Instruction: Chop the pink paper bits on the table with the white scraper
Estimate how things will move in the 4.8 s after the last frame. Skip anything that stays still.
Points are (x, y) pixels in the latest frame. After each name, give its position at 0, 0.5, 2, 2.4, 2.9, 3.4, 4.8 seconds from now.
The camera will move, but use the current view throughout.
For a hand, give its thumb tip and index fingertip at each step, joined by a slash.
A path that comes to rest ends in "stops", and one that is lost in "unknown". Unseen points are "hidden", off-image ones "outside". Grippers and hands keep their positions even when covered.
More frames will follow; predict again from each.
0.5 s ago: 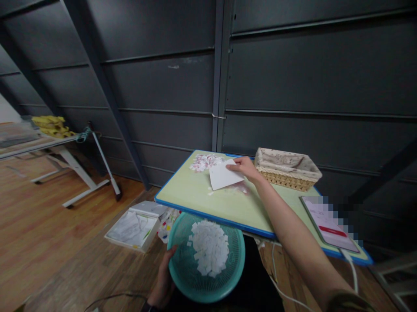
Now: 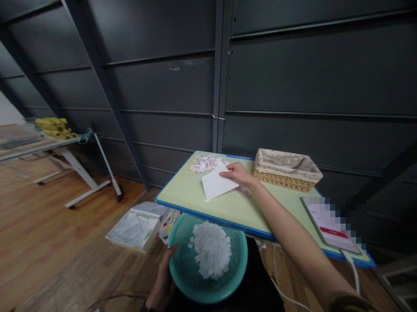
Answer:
white scraper: (217, 183) (213, 179) (211, 192) (224, 175) (237, 174) (193, 182) (221, 166)
left hand: (181, 247)/(185, 240) (180, 244)/(181, 244) (179, 244)/(179, 246) (178, 244)/(179, 247) (179, 246)/(182, 240) (177, 247)/(183, 241) (176, 247)/(178, 239)
right hand: (220, 176)/(225, 177) (218, 173)/(218, 174) (212, 183)/(215, 185) (226, 168)/(227, 169) (240, 167)/(243, 168) (194, 194)/(192, 191) (224, 163)/(223, 165)

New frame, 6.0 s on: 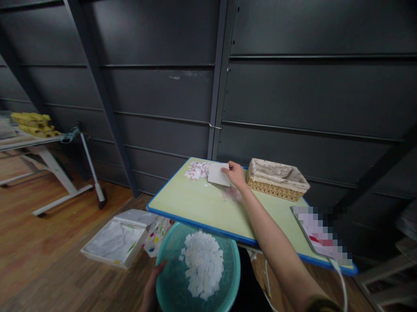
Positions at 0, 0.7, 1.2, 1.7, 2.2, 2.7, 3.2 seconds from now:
white scraper: (219, 174) (217, 175) (214, 186) (208, 198) (208, 188) (218, 174) (217, 181)
left hand: (167, 263)/(171, 255) (170, 264)/(165, 258) (169, 259)/(172, 252) (171, 256)/(176, 248) (169, 256)/(172, 249) (171, 256)/(175, 252) (171, 257)/(175, 252)
right hand: (224, 169)/(226, 171) (222, 171)/(226, 173) (217, 180)/(220, 178) (212, 190)/(213, 186) (213, 180)/(213, 177) (223, 169)/(223, 169) (222, 174)/(221, 175)

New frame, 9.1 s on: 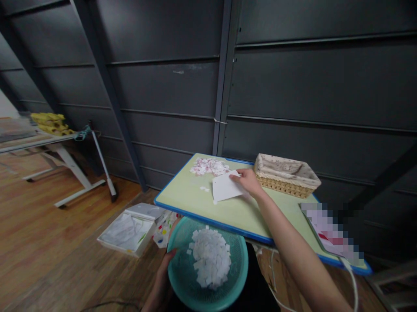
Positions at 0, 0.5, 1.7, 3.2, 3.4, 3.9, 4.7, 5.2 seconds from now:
white scraper: (226, 186) (223, 196) (223, 180) (217, 182) (218, 188) (216, 177) (215, 178) (236, 166)
teal plastic colander with white bits: (208, 263) hidden (205, 260) (205, 260) (205, 259) (202, 257) (200, 257) (209, 264)
right hand: (231, 176)/(230, 177) (228, 183)/(226, 184) (229, 172)/(228, 172) (222, 174)/(222, 174) (220, 178)/(220, 178) (221, 172)/(222, 171) (225, 172)/(225, 171) (243, 164)/(242, 164)

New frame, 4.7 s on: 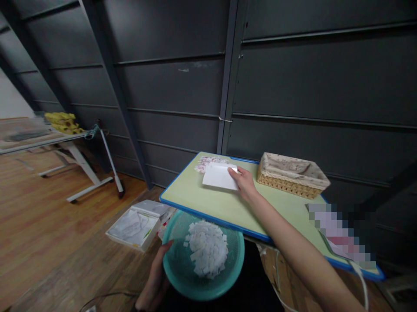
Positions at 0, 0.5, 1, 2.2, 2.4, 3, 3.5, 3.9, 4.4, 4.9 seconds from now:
white scraper: (219, 176) (240, 164) (229, 168) (235, 167) (235, 168) (232, 168) (234, 169) (234, 169) (234, 172) (231, 173)
teal plastic colander with white bits: (203, 254) (211, 261) (210, 261) stops
right hand: (229, 170)/(229, 170) (248, 163)/(246, 163) (239, 165)/(236, 165) (245, 163)/(243, 162) (243, 164)/(241, 163) (242, 164)/(240, 162) (242, 165)/(241, 163) (242, 166)/(241, 163) (243, 166)/(241, 164) (240, 167)/(238, 168)

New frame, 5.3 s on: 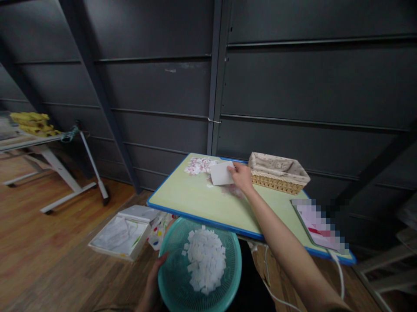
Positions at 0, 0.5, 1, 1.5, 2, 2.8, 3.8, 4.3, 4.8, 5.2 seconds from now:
white scraper: (222, 174) (220, 174) (212, 184) (214, 173) (223, 167) (225, 171) (226, 171) (225, 170) (223, 173) (223, 175)
left hand: (171, 255)/(176, 249) (171, 255)/(176, 249) (174, 250)/(172, 241) (172, 249)/(174, 242) (172, 254)/(173, 249) (175, 254)/(166, 246) (170, 254)/(169, 250) unknown
right hand: (230, 168)/(228, 167) (228, 169)/(225, 167) (219, 176)/(219, 179) (223, 169)/(222, 168) (230, 165)/(230, 161) (233, 166)/(231, 163) (234, 166)/(233, 163) (233, 165)/(231, 162) (232, 167)/(230, 165) (231, 167)/(229, 165)

